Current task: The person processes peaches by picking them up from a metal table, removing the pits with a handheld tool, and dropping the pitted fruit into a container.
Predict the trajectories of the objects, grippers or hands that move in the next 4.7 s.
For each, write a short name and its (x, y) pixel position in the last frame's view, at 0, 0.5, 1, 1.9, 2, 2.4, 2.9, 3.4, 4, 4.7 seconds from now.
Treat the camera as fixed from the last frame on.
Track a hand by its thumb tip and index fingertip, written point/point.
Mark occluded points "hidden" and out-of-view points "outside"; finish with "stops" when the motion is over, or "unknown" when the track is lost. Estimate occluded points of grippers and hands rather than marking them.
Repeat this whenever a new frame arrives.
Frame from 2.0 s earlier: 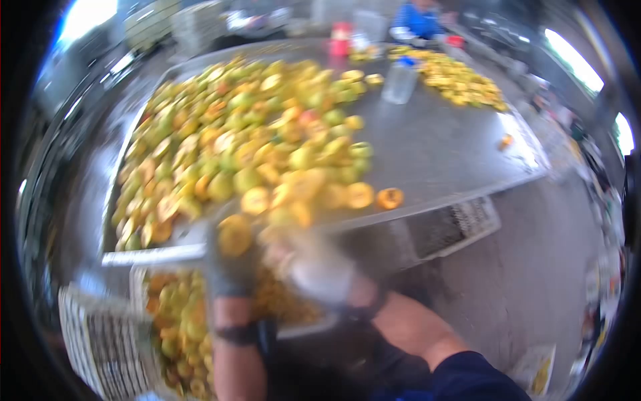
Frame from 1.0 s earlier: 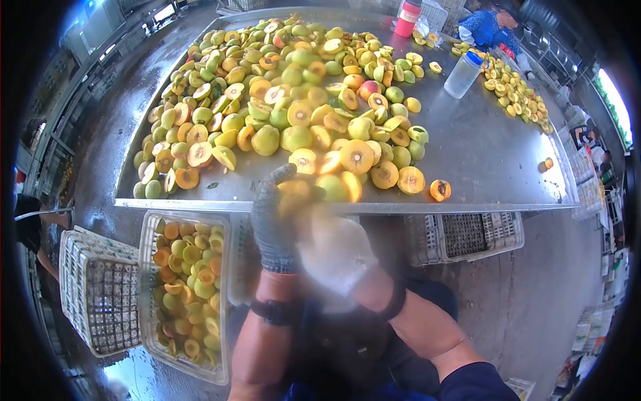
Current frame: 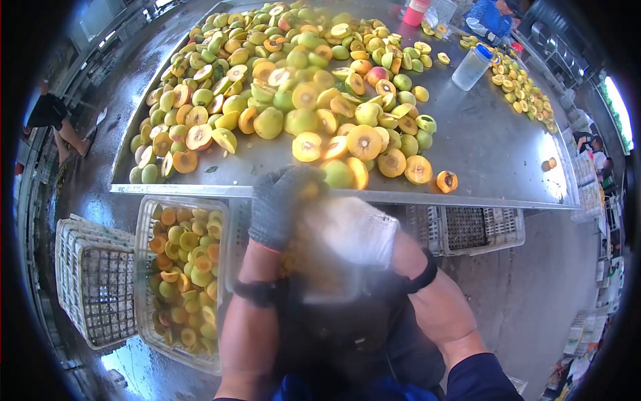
orange-fleshed peach half: (306, 146) (306, 146) (306, 146) (296, 151) (296, 151) (266, 170) (260, 186) (280, 183) (283, 196) (282, 202)
left hand: (316, 189)/(322, 177) (320, 187)/(321, 172) (300, 182)/(297, 167) (174, 208)/(161, 201) (182, 207)/(173, 200) (240, 191)/(246, 177) (277, 184)/(266, 159) (277, 174)/(278, 155) (294, 191)/(292, 181) (279, 185)/(286, 188)
right hand: (308, 218)/(310, 224) (314, 214)/(317, 237) (311, 218)/(307, 237) (296, 156)/(313, 135) (294, 150)/(313, 135) (265, 170)/(275, 140) (310, 194)/(304, 195) (289, 205)/(303, 204) (288, 232)/(291, 226) (285, 237)/(296, 235)

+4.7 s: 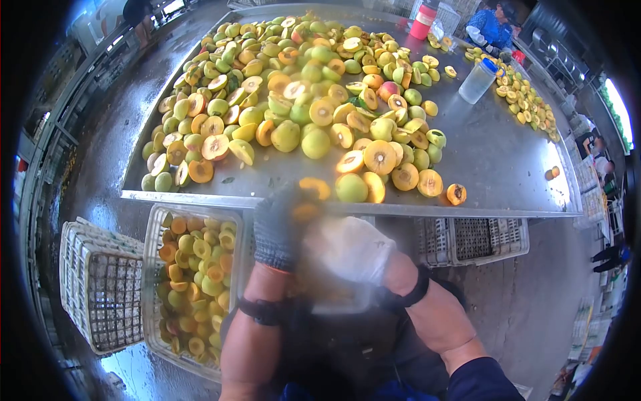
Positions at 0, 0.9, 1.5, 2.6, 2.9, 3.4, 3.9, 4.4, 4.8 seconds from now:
yellow-green peach half: (317, 143) (317, 143) (317, 143) (313, 206) (303, 194) (320, 192) (320, 199) (331, 208) (328, 205)
left hand: (303, 194)/(308, 196) (275, 208)/(274, 202) (186, 217)/(174, 209) (326, 219)/(315, 196) (310, 188)/(302, 169) (322, 188)/(325, 165) (342, 209)/(333, 191) (339, 204)/(342, 199) (340, 195)/(340, 179)
right hand: (308, 244)/(317, 242) (325, 276)/(318, 262) (297, 189)/(321, 166) (319, 217)/(313, 186) (341, 212)/(346, 201) (333, 213)/(337, 208) (333, 228)/(338, 228) (336, 234)/(335, 234) (346, 215)/(347, 242)

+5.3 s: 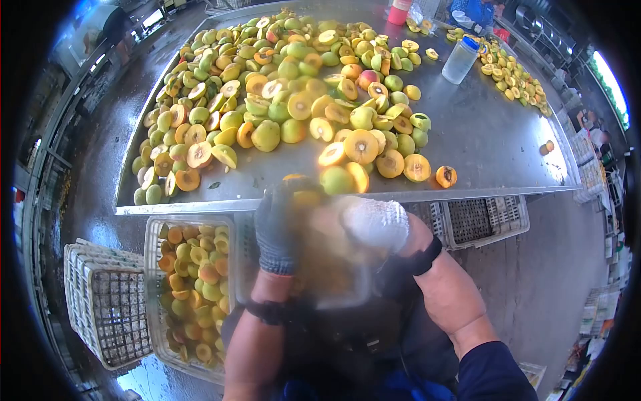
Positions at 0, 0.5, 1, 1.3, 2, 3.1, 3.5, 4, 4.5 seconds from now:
small metal pitting tool: hidden hidden (331, 230) (321, 210) (301, 170) hidden hidden hidden hidden
yellow-green peach half: (306, 199) (311, 206) (309, 210) (308, 213) hidden hidden hidden hidden hidden
large green peach half: (265, 136) (265, 136) (265, 136) (265, 136) (265, 136) (299, 205) (315, 208) (293, 193) (293, 195)
left hand: (302, 189)/(307, 182) (301, 207)/(310, 190) (319, 206)/(319, 199) (305, 214)/(298, 189) (182, 222)/(180, 214) (290, 203)/(286, 190) (329, 219)/(316, 193) (298, 194)/(290, 169) (301, 196)/(291, 177)
right hand: (319, 214)/(323, 234) (311, 229)/(318, 235) (316, 233)/(314, 248) (310, 247)/(307, 252) (300, 198)/(310, 176) (295, 195)/(304, 209) (314, 192)/(322, 168) (308, 217)/(316, 205) (300, 216)/(312, 213)

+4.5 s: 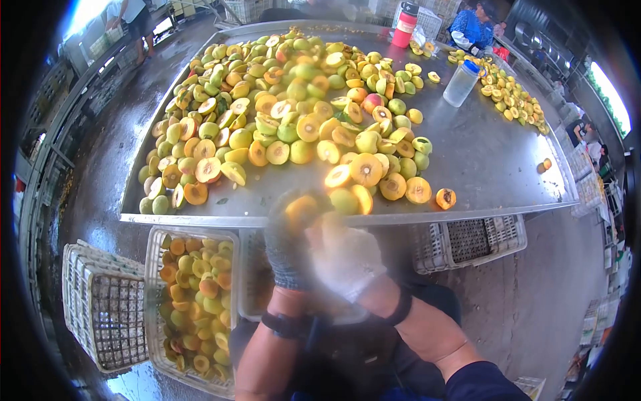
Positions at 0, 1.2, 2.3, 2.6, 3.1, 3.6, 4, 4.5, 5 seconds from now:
small metal pitting tool: hidden hidden hidden (326, 258) (320, 270) (239, 161) (226, 164) (280, 225) hidden
large green peach half: (301, 212) (312, 229) (319, 235) (308, 242) (262, 249) hidden hidden hidden hidden
yellow peach half: (233, 172) (233, 172) (233, 172) (233, 172) (233, 172) (233, 172) (217, 183) (252, 223) (294, 218)
left hand: (312, 213)/(303, 195) (316, 225)/(316, 216) (312, 223)/(320, 219) (293, 219)/(305, 216) (210, 230)/(252, 212) (161, 237)/(165, 229) (180, 221)/(188, 207) (210, 214)/(247, 188) (268, 201)/(298, 193)
right hand: (311, 232)/(322, 229) (314, 259)/(323, 260) (317, 258)/(321, 277) (329, 273)/(337, 272) (332, 285)/(333, 277) (235, 183)/(251, 163) (214, 180)/(226, 179) (288, 244)/(292, 228) (302, 235)/(315, 227)

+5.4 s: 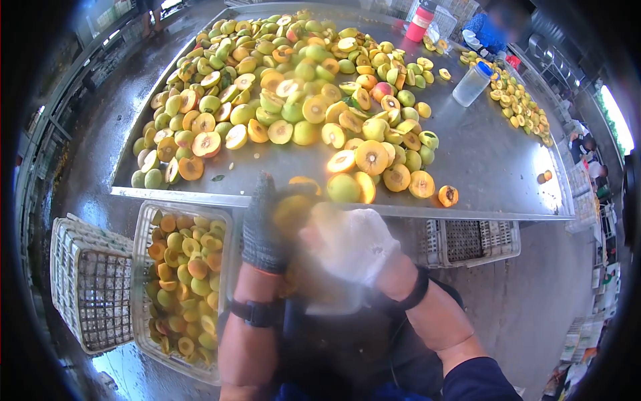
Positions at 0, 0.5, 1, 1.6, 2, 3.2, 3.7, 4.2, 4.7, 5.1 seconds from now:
small metal pitting tool: hidden hidden hidden hidden (320, 218) (271, 152) (299, 208) hidden hidden hidden
yellow peach half: (292, 214) (303, 215) (307, 204) (284, 219) hidden hidden hidden hidden hidden hidden
green-skinned peach half: (280, 131) (280, 131) (280, 131) (280, 131) (280, 131) (251, 163) (285, 196) (306, 190) (296, 195) (300, 195)
left hand: (300, 201)/(294, 180) (307, 207)/(307, 187) (306, 205)/(308, 187) (255, 187)/(291, 186) (285, 220)/(290, 198) (221, 193)/(249, 184) (296, 201)/(291, 169) (309, 193)/(304, 170) (295, 195)/(296, 176) (284, 198)/(297, 180)
right hand: (305, 232)/(321, 223) (318, 229)/(314, 246) (306, 232)/(321, 230) (338, 258)/(336, 254) (299, 237)/(318, 210) (258, 176)/(261, 148) (299, 225)/(309, 213) (310, 218)/(325, 211) (303, 221)/(317, 214) (298, 223)/(313, 217)

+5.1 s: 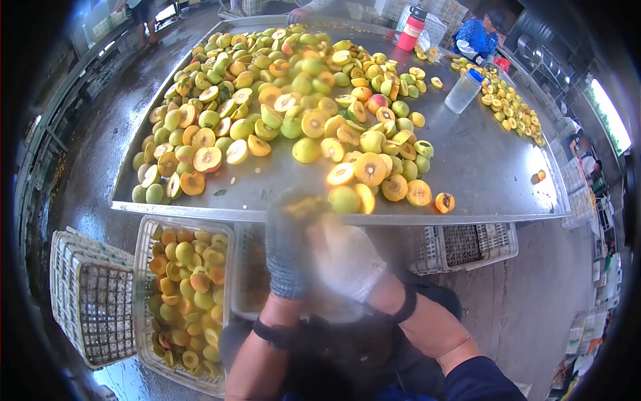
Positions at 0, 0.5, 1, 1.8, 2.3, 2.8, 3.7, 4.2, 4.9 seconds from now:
green-skinned peach half: (306, 209) (311, 215) (315, 225) (313, 226) hidden hidden hidden hidden hidden
yellow-green peach half: (306, 150) (306, 150) (306, 150) (306, 150) (306, 150) (297, 152) (300, 222) (292, 208) (301, 209)
left hand: (291, 212)/(301, 194) (316, 214)/(313, 201) (318, 212)/(325, 200) (322, 215)/(318, 211) (263, 215)/(265, 210) (217, 218)/(207, 208) (278, 209)/(299, 204) (273, 194)/(288, 180) (279, 199)/(295, 188)
right hand: (304, 235)/(318, 229) (319, 240)/(328, 240) (325, 248)/(335, 240) (333, 227)/(316, 257) (336, 270)/(337, 250) (303, 163)/(306, 142) (313, 198)/(320, 210) (324, 234)/(332, 224) (309, 235)/(317, 232)

